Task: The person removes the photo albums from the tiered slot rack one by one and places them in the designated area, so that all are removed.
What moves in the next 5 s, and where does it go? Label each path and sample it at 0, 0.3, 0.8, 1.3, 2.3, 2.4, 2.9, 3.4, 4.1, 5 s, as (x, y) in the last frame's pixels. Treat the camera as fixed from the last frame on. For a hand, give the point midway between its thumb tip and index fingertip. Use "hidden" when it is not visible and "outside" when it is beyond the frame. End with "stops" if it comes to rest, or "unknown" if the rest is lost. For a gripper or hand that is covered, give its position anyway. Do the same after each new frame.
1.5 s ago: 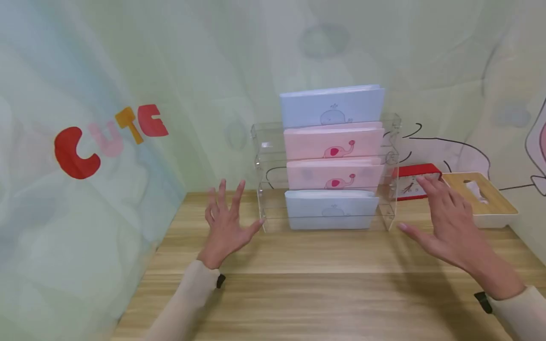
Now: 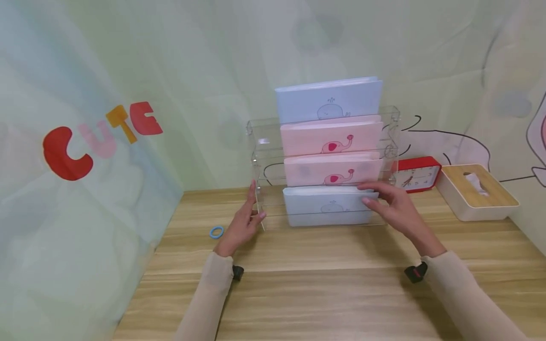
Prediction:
light blue whale photo album: (330, 207) (330, 207) (330, 208) (330, 207) (325, 218) (324, 224) (319, 247) (312, 254) stops
right hand: (347, 192) (345, 189) (346, 189) (346, 187) (345, 184) (342, 187) (329, 206) (323, 217) (322, 218) (328, 202)

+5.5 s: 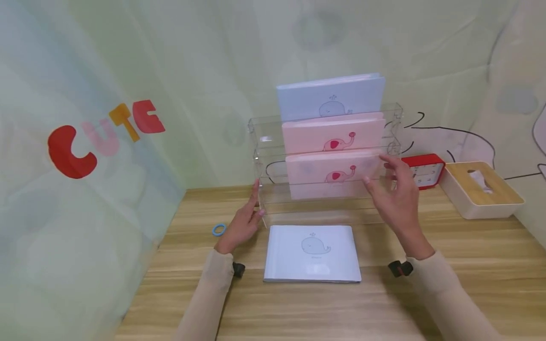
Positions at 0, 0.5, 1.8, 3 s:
pink elephant photo album: (334, 174) (334, 174) (336, 176) (361, 155)
right hand: (359, 167) (360, 163) (352, 159) (390, 131)

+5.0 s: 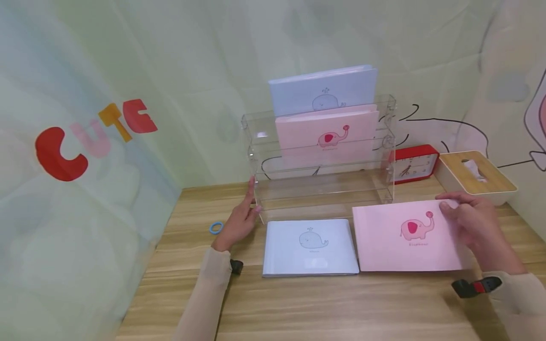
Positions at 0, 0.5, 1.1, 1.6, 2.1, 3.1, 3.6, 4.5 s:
right hand: (426, 196) (415, 206) (415, 209) (415, 207) (414, 184) (373, 129) (364, 122) (352, 115)

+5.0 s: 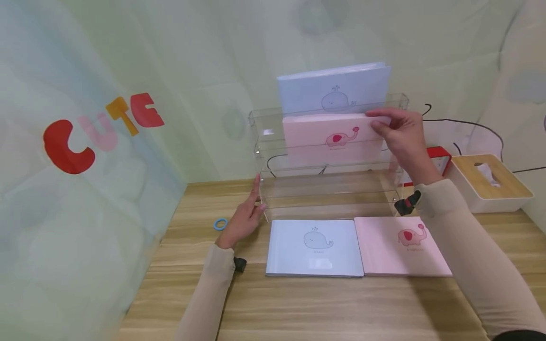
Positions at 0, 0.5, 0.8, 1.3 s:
pink elephant photo album: (336, 139) (336, 138) (338, 129) (337, 116)
right hand: (357, 116) (357, 112) (363, 100) (367, 84)

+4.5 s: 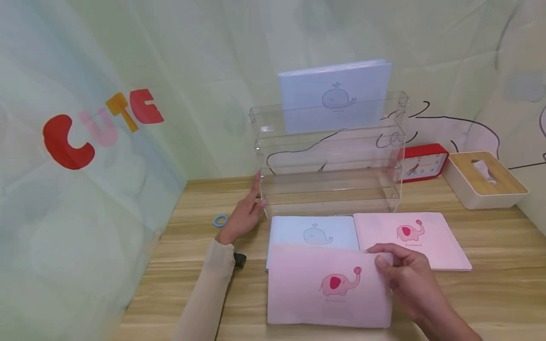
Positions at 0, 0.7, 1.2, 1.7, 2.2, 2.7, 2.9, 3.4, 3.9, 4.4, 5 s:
pink elephant photo album: (329, 285) (321, 304) (318, 307) stops
right hand: (358, 252) (338, 266) (334, 267) (333, 269) (346, 268) (348, 255) (349, 247) (352, 205) (367, 157) (382, 119) (379, 87)

